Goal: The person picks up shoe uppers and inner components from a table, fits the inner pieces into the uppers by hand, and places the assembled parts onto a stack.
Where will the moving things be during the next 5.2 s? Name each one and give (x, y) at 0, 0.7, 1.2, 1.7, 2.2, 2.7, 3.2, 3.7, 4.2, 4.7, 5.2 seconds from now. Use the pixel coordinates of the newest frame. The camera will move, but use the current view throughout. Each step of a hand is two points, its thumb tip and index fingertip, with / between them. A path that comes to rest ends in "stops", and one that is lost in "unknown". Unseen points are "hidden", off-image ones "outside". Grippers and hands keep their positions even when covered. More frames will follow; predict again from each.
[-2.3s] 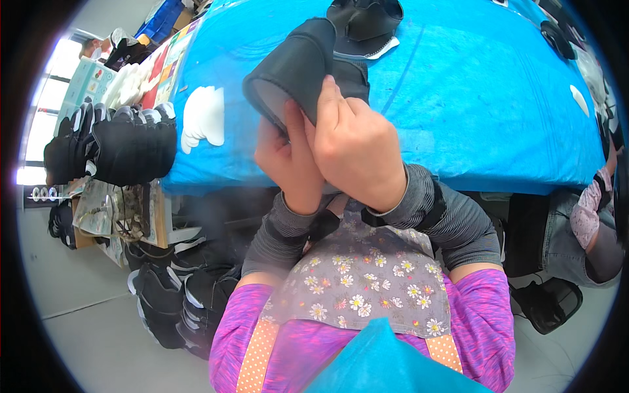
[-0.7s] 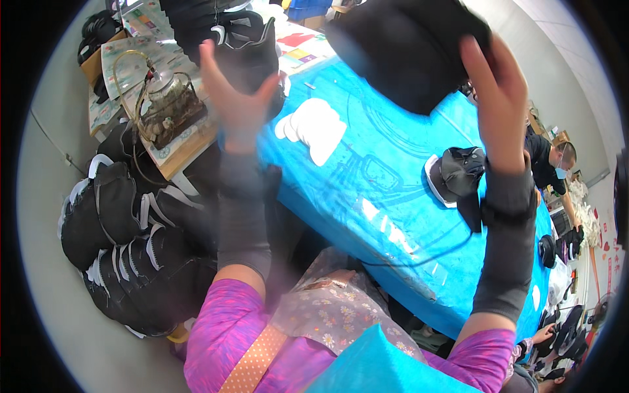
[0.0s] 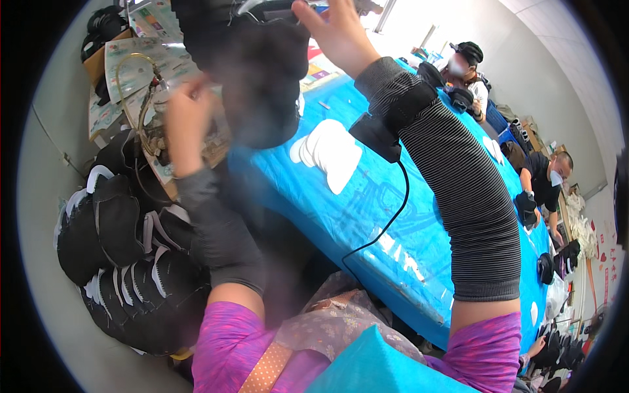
black shoe upper: (265, 47) (259, 47) (257, 48) (293, 50) stops
black shoe upper: (470, 199) (470, 199) (470, 199) (470, 199) (470, 199) (470, 199) (470, 199) (470, 199) (477, 204) (484, 199) (454, 270)
white heel stiffener: (340, 155) (340, 155) (340, 155) (340, 155) (382, 172) (445, 237) (465, 244) (474, 241) (482, 241) stops
left hand: (213, 88)/(203, 76) (245, 25)/(240, 30) (256, 24)/(249, 22) (344, 148)/(321, 141) (368, 171)/(362, 185) (436, 213)/(439, 218) (459, 247)/(482, 237) (467, 237)/(484, 222) (448, 229)/(466, 196) (469, 204)/(466, 203) (414, 343)/(425, 335)
right hand: (292, 10)/(307, 4) (271, 24)/(272, 27) (364, 163)/(355, 143) (446, 255)/(439, 249) (447, 256)/(457, 239) (466, 253)/(464, 250) (479, 251)/(455, 246) (490, 251)/(467, 243) (497, 253)/(477, 241) (498, 256)/(480, 244) (494, 261)/(485, 243)

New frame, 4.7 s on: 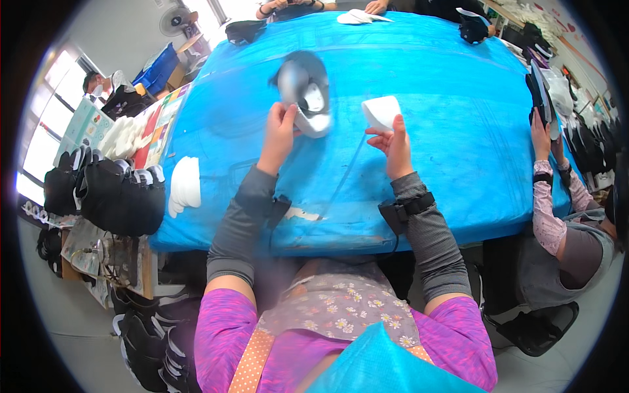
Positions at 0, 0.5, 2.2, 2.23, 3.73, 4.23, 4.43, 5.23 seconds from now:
black shoe upper: (303, 90) (319, 194) (299, 217) (298, 217) (307, 215) (312, 201) (312, 197) (306, 215)
white heel stiffener: (381, 111) (367, 118) (261, 180) (261, 181) (263, 173) (265, 185) (265, 187) hidden
left hand: (301, 108)/(303, 109) (307, 307)/(339, 284) (256, 175)/(272, 158) (256, 175)/(272, 158) (264, 171)/(259, 172) (260, 173)/(273, 160) (253, 171)/(275, 157) (247, 181)/(260, 173)
right hand: (400, 116)/(377, 120) (380, 132)/(369, 119) (277, 218)/(300, 179) (277, 218)/(300, 179) (268, 220)/(291, 181) (275, 219)/(269, 200) (275, 219)/(266, 197) (286, 177)/(273, 166)

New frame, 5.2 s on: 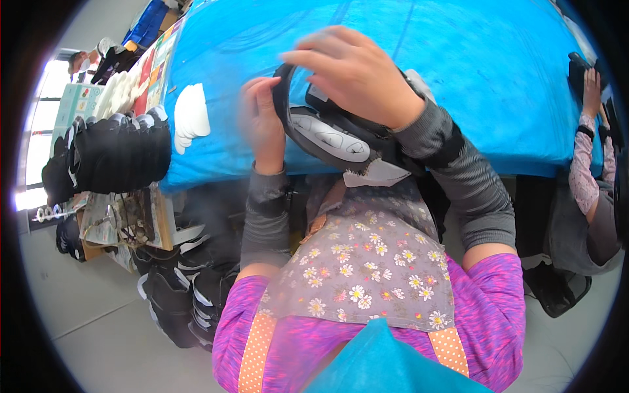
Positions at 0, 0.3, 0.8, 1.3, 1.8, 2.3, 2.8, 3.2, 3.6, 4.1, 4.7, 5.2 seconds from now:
black shoe upper: (344, 123) (349, 122) (350, 116) (352, 111) (355, 115) (340, 111) (336, 112) (306, 70) (331, 125) (332, 141) (321, 135) (331, 130)
left hand: (263, 89)/(278, 79) (298, 102)/(283, 78) (283, 82)/(278, 72) (291, 70)/(285, 65) (299, 72)/(292, 70) (298, 87)/(275, 86) (289, 79)/(274, 68) (289, 70)/(239, 45) (280, 82)/(264, 60) (295, 90)/(288, 73) (298, 83)/(293, 70) (286, 92)/(281, 85)
right hand: (314, 77)/(296, 64) (292, 73)/(296, 66) (325, 55)/(317, 39) (356, 42)/(355, 34) (340, 49)/(340, 43) (348, 58)/(357, 48) (341, 51)/(342, 39) (332, 38)/(339, 17) (350, 58)/(340, 36) (338, 67)/(334, 54) (320, 72)/(310, 62) (345, 75)/(353, 67)

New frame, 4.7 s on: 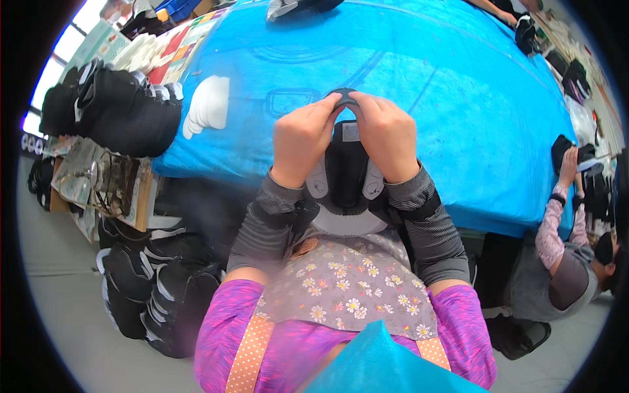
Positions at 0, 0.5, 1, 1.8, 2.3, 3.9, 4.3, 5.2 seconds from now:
black shoe upper: (345, 162) (352, 161) (358, 127) (336, 140) (279, 140) (94, 111) (94, 108) (96, 99)
left hand: (340, 112)/(340, 99) (322, 116)/(317, 108) (351, 130)/(343, 132) (282, 112)/(289, 106) (256, 133)/(258, 102) (58, 95)/(62, 87) (85, 88)/(87, 91) (166, 100)/(161, 97)
right hand: (360, 109)/(356, 98) (375, 118)/(383, 114) (359, 126)/(371, 118) (420, 117)/(379, 112) (344, 72)/(336, 64) (84, 79)/(81, 70) (99, 68)/(96, 65) (388, 115)/(382, 110)

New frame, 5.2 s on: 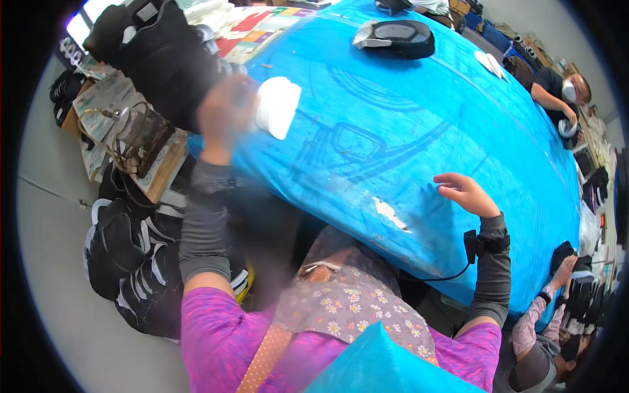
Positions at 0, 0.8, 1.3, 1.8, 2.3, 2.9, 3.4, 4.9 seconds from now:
white heel stiffener: (282, 107) (280, 102) (302, 97) (424, 157) (445, 174) (452, 159) (447, 155) (459, 156)
black shoe upper: (396, 38) (396, 38) (396, 38) (396, 38) (396, 38) (400, 42) (394, 36) (415, 215)
left hand: (240, 86)/(234, 79) (277, 122)/(269, 109) (283, 102)/(285, 98) (421, 147)/(428, 121) (440, 180)/(460, 153) (372, 61)/(373, 49) (372, 55)/(367, 52) (392, 156)/(387, 144)
right hand: (439, 188)/(434, 179) (434, 195)/(431, 189) (434, 192)/(434, 180) (445, 182)/(433, 181) (449, 170)/(430, 178) (451, 173)/(459, 165) (446, 171)/(455, 160) (463, 175)/(469, 157)

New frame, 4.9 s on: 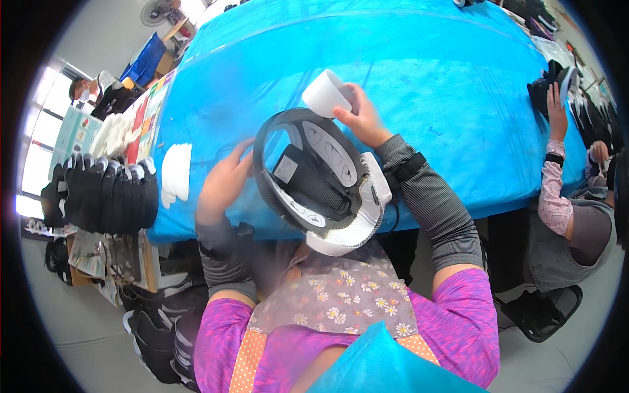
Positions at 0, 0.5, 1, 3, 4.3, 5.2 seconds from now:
white heel stiffener: (322, 94) (346, 105) (265, 153) (251, 144) (250, 167) (255, 151)
black shoe upper: (316, 179) (312, 183) (314, 181) (301, 180) (302, 182) (308, 173)
left hand: (253, 150)/(253, 140) (256, 126)/(277, 112) (253, 132)/(271, 120) (247, 136)/(267, 123) (267, 132)/(257, 130) (240, 133)/(266, 115)
right hand: (332, 110)/(339, 87) (348, 142)/(375, 89) (280, 195)/(306, 150) (265, 182)/(290, 136) (260, 198)/(260, 172) (268, 182)/(259, 164)

